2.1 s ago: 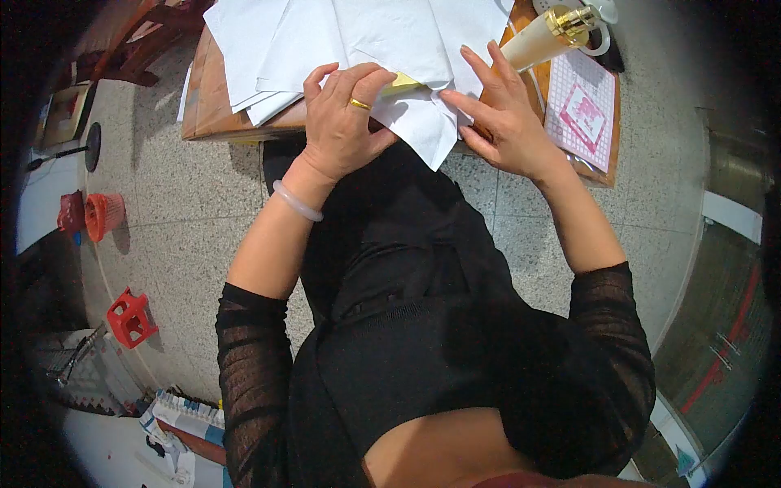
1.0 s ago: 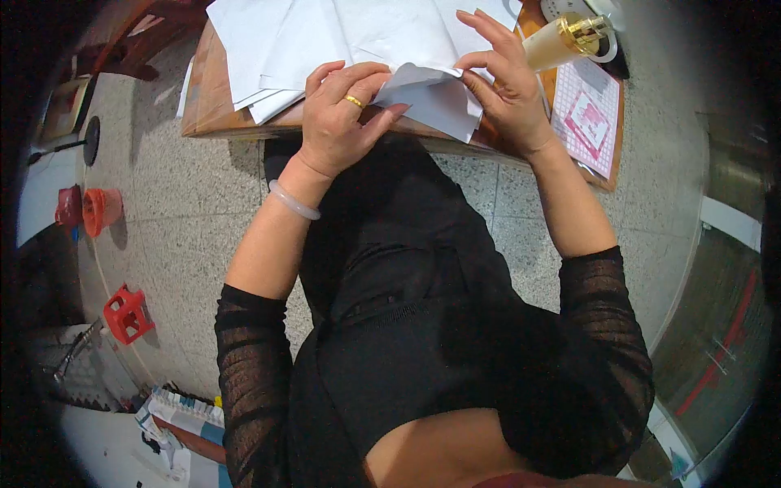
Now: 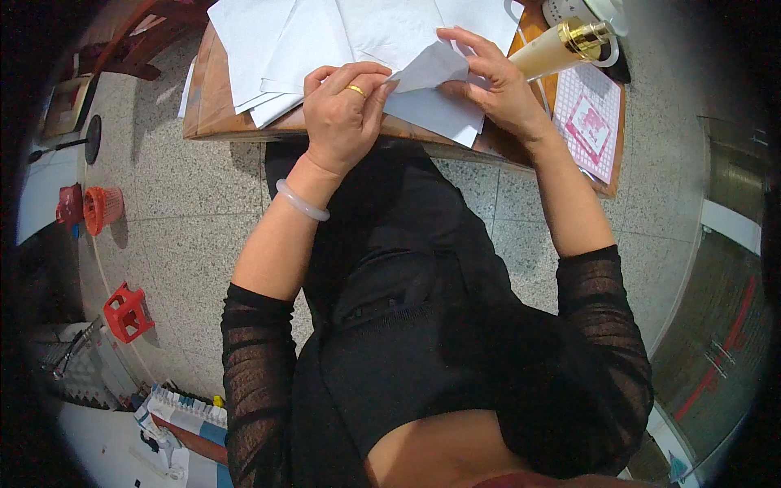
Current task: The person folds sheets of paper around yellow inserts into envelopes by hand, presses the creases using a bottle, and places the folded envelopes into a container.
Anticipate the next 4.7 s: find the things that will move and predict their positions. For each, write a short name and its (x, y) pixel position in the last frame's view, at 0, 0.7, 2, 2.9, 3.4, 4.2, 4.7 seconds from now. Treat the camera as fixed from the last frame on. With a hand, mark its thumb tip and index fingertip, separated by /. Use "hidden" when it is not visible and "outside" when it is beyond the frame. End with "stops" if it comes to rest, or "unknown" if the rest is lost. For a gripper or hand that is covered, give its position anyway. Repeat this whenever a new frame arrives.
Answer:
white paper envelope with yellow insert: (398, 37) (395, 35) (389, 20) (394, 24) (388, 27) (381, 27) (379, 24)
left hand: (391, 83)/(386, 81) (391, 73)/(383, 72) (452, 115)/(426, 40) (437, 101)/(390, 10) (403, 156)/(379, 88) (400, 142)/(389, 89) (397, 129)/(388, 79)
right hand: (447, 88)/(442, 72) (444, 73)/(455, 73) (443, 45)/(463, 30) (427, 84)/(455, 9) (399, 138)/(380, 52) (394, 123)/(370, 41) (371, 136)/(342, 45)

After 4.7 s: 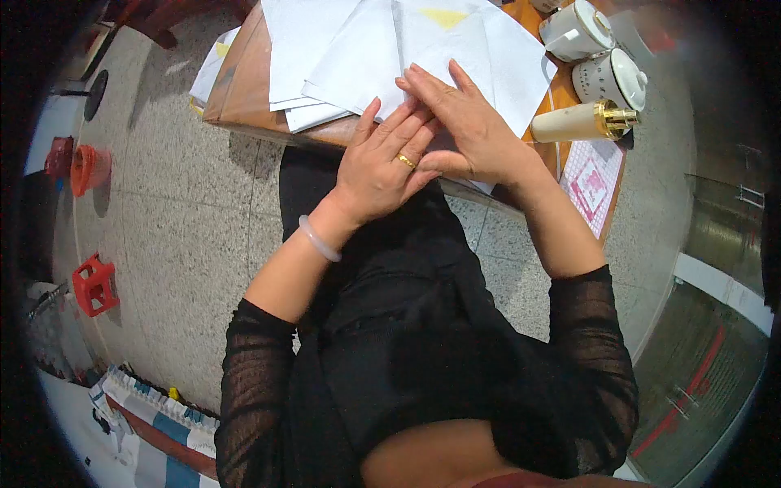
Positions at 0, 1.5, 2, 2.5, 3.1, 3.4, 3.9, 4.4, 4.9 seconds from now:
white paper envelope with yellow insert: (445, 63) (418, 89) (406, 121) (399, 172) (361, 131) (352, 153) (280, 167) (405, 273) (401, 292)
left hand: (431, 166)/(438, 118) (377, 187)/(350, 138) (330, 240)/(304, 222) (299, 257)/(301, 262) (409, 213)/(253, 181) (364, 304)/(207, 215) (200, 207)/(178, 144) (355, 262)/(339, 160) (296, 283)/(315, 261)
right hand: (417, 172)/(407, 75) (461, 101)/(419, 81) (461, 130)/(414, 96) (448, 160)/(401, 118) (382, 150)/(368, 92) (336, 170)/(324, 104) (503, 174)/(513, 137) (412, 251)/(404, 121) (420, 238)/(378, 132)

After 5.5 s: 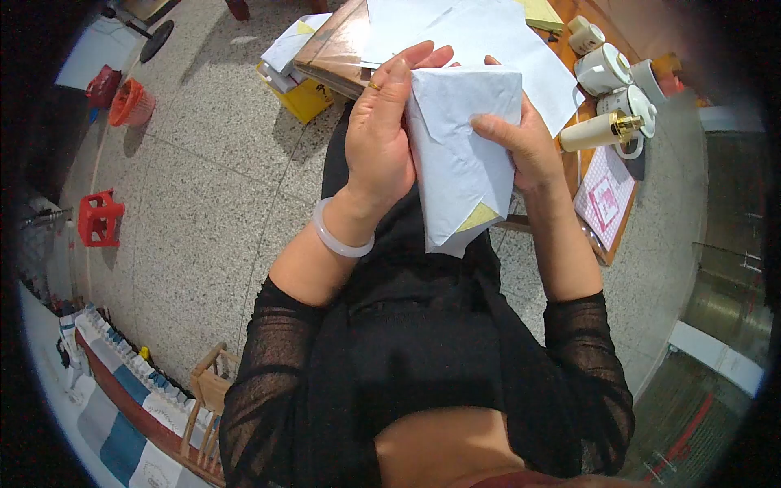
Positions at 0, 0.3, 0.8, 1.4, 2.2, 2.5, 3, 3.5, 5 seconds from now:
white paper envelope with yellow insert: (464, 152) (465, 159) (454, 152) (474, 73) (488, 79) (490, 82) (490, 78) (500, 76) (474, 70)
cream bottle with gold pump top: (598, 131) (598, 131) (598, 131) (598, 131) (598, 131) (598, 131) (598, 131) (600, 129) (492, 139)
left hand: (393, 65)/(429, 44) (398, 61)/(443, 49) (393, 62)/(414, 48) (431, 126)/(426, 82) (462, 118)/(462, 97) (459, 108)/(458, 94) (450, 105)/(464, 94) (449, 105)/(467, 94) (446, 111)/(451, 89)
right hand: (470, 122)/(486, 67) (480, 117)/(467, 78) (460, 95)/(435, 90) (451, 69)/(424, 17) (487, 108)/(489, 74) (481, 101)/(482, 69) (508, 95)/(522, 66) (593, 114)/(656, 124) (469, 112)/(485, 73)

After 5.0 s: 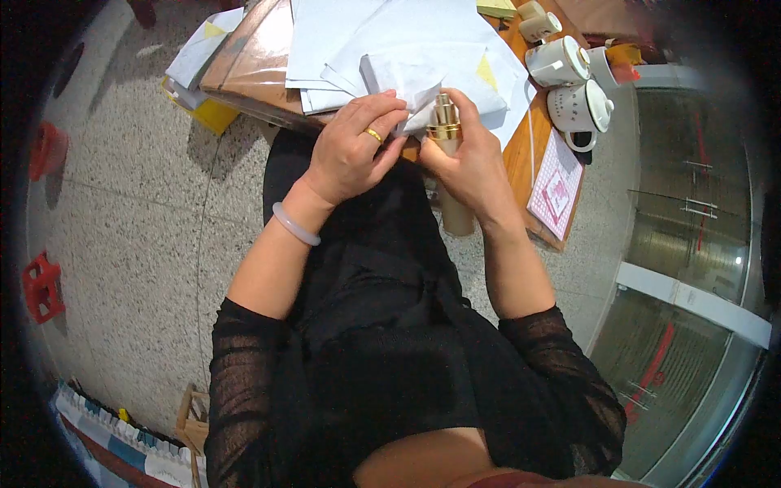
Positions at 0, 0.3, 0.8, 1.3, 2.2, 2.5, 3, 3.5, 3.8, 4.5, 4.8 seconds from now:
white paper envelope with yellow insert: (433, 85) (444, 84) (454, 92) (449, 91) (447, 89) (446, 88) (450, 92) (453, 89) (453, 86) (455, 94) (453, 92)
cream bottle with gold pump top: (451, 165) (515, 161) (561, 131) stops
left hand: (398, 136)/(405, 112) (400, 138)/(407, 111) (404, 133)/(405, 96) (402, 128)/(408, 108) (407, 133)/(409, 104) (417, 149)/(432, 105) (419, 161)/(440, 114) (435, 154)/(431, 90) (434, 160)/(434, 94) (416, 178)/(414, 115) (405, 175)/(412, 119)
right hand: (428, 139)/(445, 87) (509, 125)/(574, 89) (564, 117)/(613, 122) (411, 192)/(415, 132) (408, 164)/(421, 101) (459, 138)/(507, 86) (415, 180)/(443, 101) (467, 121)/(505, 83) (473, 124)/(507, 87) (453, 178)/(492, 123) (391, 205)/(414, 129)

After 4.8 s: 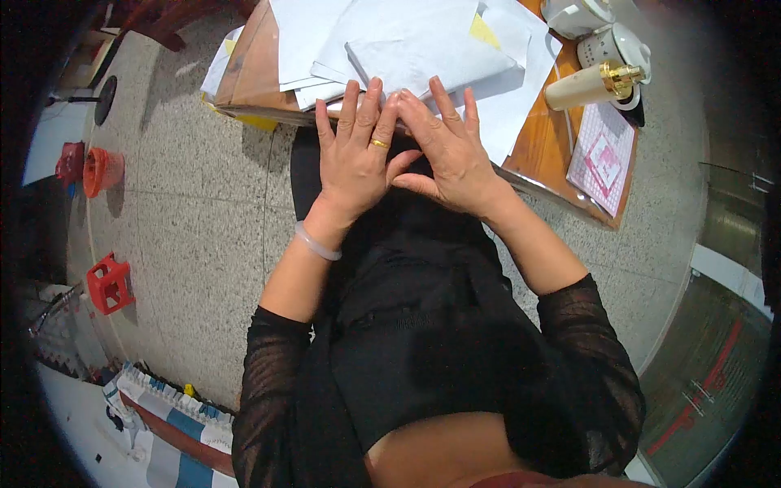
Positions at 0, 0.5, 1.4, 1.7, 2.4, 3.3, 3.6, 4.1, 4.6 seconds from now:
white paper envelope with yellow insert: (431, 59) (427, 49) (428, 45) (427, 54) (447, 51) outside outside (432, 9) (419, 11)
left hand: (412, 153)/(400, 96) (413, 96)/(393, 50) (385, 103)/(360, 37) (371, 100)/(326, 44) (422, 128)/(385, 67) (398, 40)/outside (353, 41)/(354, 6) (415, 31)/outside (352, 12)/outside
right hand: (394, 185)/(397, 105) (401, 158)/(416, 76) (363, 115)/(390, 24) (415, 144)/(453, 51) (433, 131)/(479, 63) (516, 52)/(540, 28) (449, 17)/outside (398, 71)/outside (405, 78)/(463, 4)

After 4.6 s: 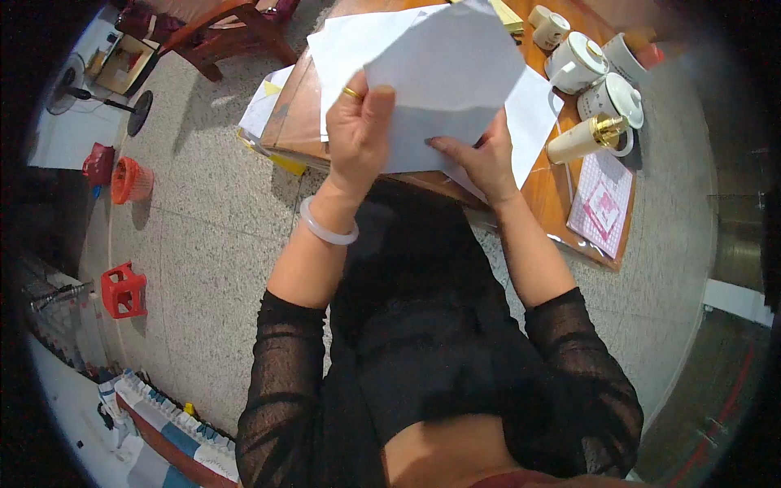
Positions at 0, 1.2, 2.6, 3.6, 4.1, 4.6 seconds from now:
white paper envelope with yellow insert: (439, 91) (207, 282) (126, 114) outside (384, 44) (379, 51)
left hand: (392, 94)/(387, 52) (225, 319)/(221, 293) (109, 161)/(133, 149) outside (348, 66)/(376, 45) (334, 90)/(342, 46)
right hand: (428, 142)/(474, 76) outside (115, 117)/(163, 83) outside (437, 83)/(467, 121) (289, 58)/(318, 17)

